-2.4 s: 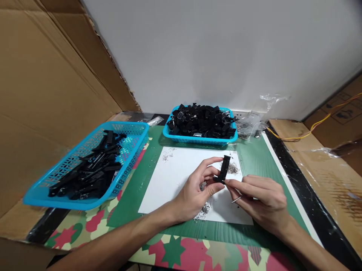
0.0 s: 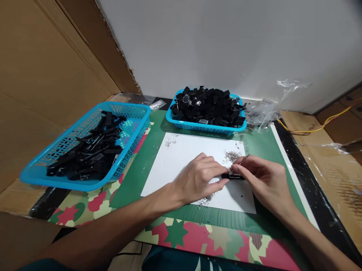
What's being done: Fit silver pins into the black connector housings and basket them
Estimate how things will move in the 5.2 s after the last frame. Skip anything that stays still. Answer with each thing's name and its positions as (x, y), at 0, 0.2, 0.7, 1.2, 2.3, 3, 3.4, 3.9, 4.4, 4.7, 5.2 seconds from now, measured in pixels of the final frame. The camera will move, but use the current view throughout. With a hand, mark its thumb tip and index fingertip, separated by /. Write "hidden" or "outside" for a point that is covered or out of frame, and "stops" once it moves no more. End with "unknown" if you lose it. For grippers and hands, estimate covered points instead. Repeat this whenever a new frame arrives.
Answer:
black connector housing: (231, 176) (230, 176) (228, 175) (219, 147) (217, 142) (223, 149) (231, 161) (233, 159) (234, 160) (233, 158) (235, 163)
thin metal pin tool: (242, 160) (242, 161) (241, 165) hidden (228, 170) (232, 170) (242, 173) (240, 184) (242, 178) (241, 186) (247, 189)
left hand: (227, 179)/(228, 176) (228, 179)/(227, 177) (227, 179)/(226, 178) (213, 149)/(209, 148) (212, 150)/(217, 150) (219, 160)/(224, 160) (228, 171)/(229, 172) (229, 168)/(231, 175) (230, 168)/(231, 172) (230, 167)/(230, 169) (231, 172)/(230, 171)
right hand: (235, 166)/(235, 170) (235, 167)/(234, 172) (234, 170)/(232, 174) (252, 158)/(244, 159) (227, 172)/(220, 170) (226, 172)/(225, 175) (235, 171)/(232, 171) (234, 174)/(224, 166) (236, 169)/(228, 168) (236, 174)/(225, 165) (239, 175)/(230, 169)

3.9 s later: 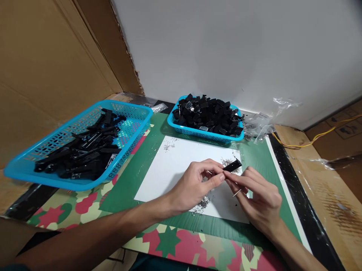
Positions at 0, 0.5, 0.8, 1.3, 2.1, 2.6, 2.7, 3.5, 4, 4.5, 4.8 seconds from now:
black connector housing: (231, 167) (233, 168) (232, 166) (233, 172) (227, 168) (224, 181) (223, 183) (223, 184) (223, 185) stops
thin metal pin tool: (237, 193) (240, 187) (238, 194) (244, 198) (248, 184) (239, 175) (239, 177) (236, 179) stops
left hand: (227, 176)/(229, 183) (229, 176)/(229, 180) (229, 175)/(228, 177) (230, 180)/(228, 179) (221, 177)/(226, 172) (230, 196)/(228, 186) (230, 197)/(227, 187) (231, 197)/(226, 189) (232, 199)/(226, 193) (231, 199)/(226, 191) (232, 201)/(225, 196)
right hand: (232, 182)/(223, 173) (234, 178)/(226, 176) (234, 182)/(224, 172) (236, 183)/(228, 177) (237, 173)/(232, 169) (231, 173)/(228, 176) (229, 176)/(227, 179) (229, 179)/(224, 179) (227, 179)/(223, 180) (229, 176)/(226, 182) (226, 178)/(226, 184)

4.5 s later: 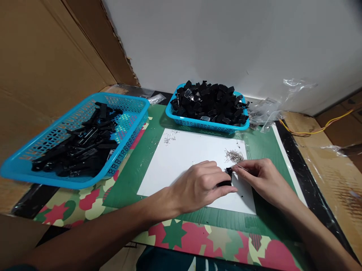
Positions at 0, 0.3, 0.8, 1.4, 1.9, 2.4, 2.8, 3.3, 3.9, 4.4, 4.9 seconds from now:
black connector housing: (227, 176) (228, 179) (232, 177) (222, 163) (222, 170) (220, 169) (219, 169) (227, 173) stops
thin metal pin tool: (239, 167) (240, 168) (242, 166) (260, 155) (256, 166) (248, 165) (239, 169) (242, 167) (239, 169) (242, 163) (252, 153)
left hand: (236, 191)/(231, 183) (237, 194)/(230, 188) (235, 192)/(231, 184) (229, 173)/(233, 166) (235, 175)/(234, 175) (233, 172)/(231, 174) (231, 173)/(231, 175) (234, 183)/(230, 174) (235, 186)/(230, 175) (234, 190)/(230, 179) (231, 189)/(229, 179)
right hand: (233, 167)/(230, 174) (230, 169)/(230, 175) (233, 168)/(234, 173) (244, 159)/(243, 165) (235, 168)/(235, 174) (233, 170)/(233, 173) (236, 171)/(233, 174) (239, 166)/(240, 174) (235, 169)/(234, 176) (242, 165)/(237, 167) (240, 158)/(244, 161)

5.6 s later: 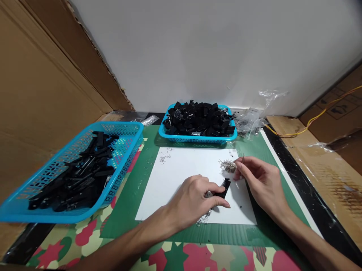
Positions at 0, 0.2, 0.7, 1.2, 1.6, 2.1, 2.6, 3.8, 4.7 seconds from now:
black connector housing: (225, 188) (224, 188) (224, 189) (225, 188) (225, 189) (224, 189) (226, 188) (159, 86) hidden
thin metal pin tool: (243, 160) (235, 171) (235, 181) (234, 183) (238, 173) (248, 162) (239, 168) (238, 178) hidden
left hand: (229, 204)/(228, 195) (231, 207)/(228, 196) (230, 205)/(228, 193) (230, 201)/(227, 194) (232, 206)/(228, 195) (232, 205)/(228, 195) (228, 202)/(227, 196) (162, 88)/(162, 88) (214, 101)/(213, 100)
right hand: (237, 164)/(235, 168) (233, 171)/(231, 176) (235, 182)/(232, 186) (233, 183)/(232, 189) (237, 176)/(234, 180) (237, 168)/(241, 171) (230, 172)/(234, 175) (238, 179)/(235, 182) (233, 176)/(229, 185)

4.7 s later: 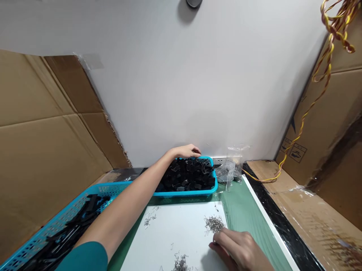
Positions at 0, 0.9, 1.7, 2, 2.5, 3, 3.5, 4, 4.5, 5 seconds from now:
black connector housing: hidden hidden (130, 194) (186, 223) (195, 220) (203, 235) (210, 243) (206, 237) (208, 234) (204, 231)
thin metal pin tool: hidden (222, 254) (212, 267) outside (219, 267) (231, 236) (226, 252) (225, 266) stops
left hand: (201, 158)/(202, 156) (110, 206)/(101, 211) (133, 193)/(131, 187) (187, 217)/(183, 217) (196, 223)/(195, 218) (203, 243)/(207, 239) (209, 264)/(211, 265) (207, 254)/(205, 259) (209, 252)/(214, 256) (208, 250)/(208, 255)
right hand: (218, 241)/(217, 253) (222, 254)/(219, 260) outside outside outside (218, 247)/(222, 252) (208, 262)/(209, 264) (207, 261)/(201, 252) (217, 261)/(205, 246) (216, 255)/(209, 247)

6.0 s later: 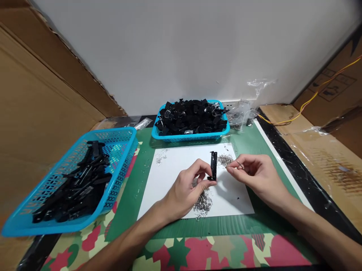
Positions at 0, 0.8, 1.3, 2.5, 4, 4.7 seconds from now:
black connector housing: (214, 166) (216, 168) (218, 170) (222, 179) (218, 187) (169, 96)
thin metal pin tool: (238, 167) (235, 192) (232, 195) (237, 186) (225, 174) (249, 156)
left hand: (216, 180)/(210, 178) (213, 182)/(212, 180) (211, 182)/(212, 182) (218, 187)/(214, 184) (217, 191)/(216, 190) (162, 97)/(160, 100)
right hand: (227, 169)/(231, 173) (229, 186)/(223, 188) (229, 187)/(223, 189) (233, 180)/(226, 183) (220, 180)/(221, 189) (241, 162)/(239, 162)

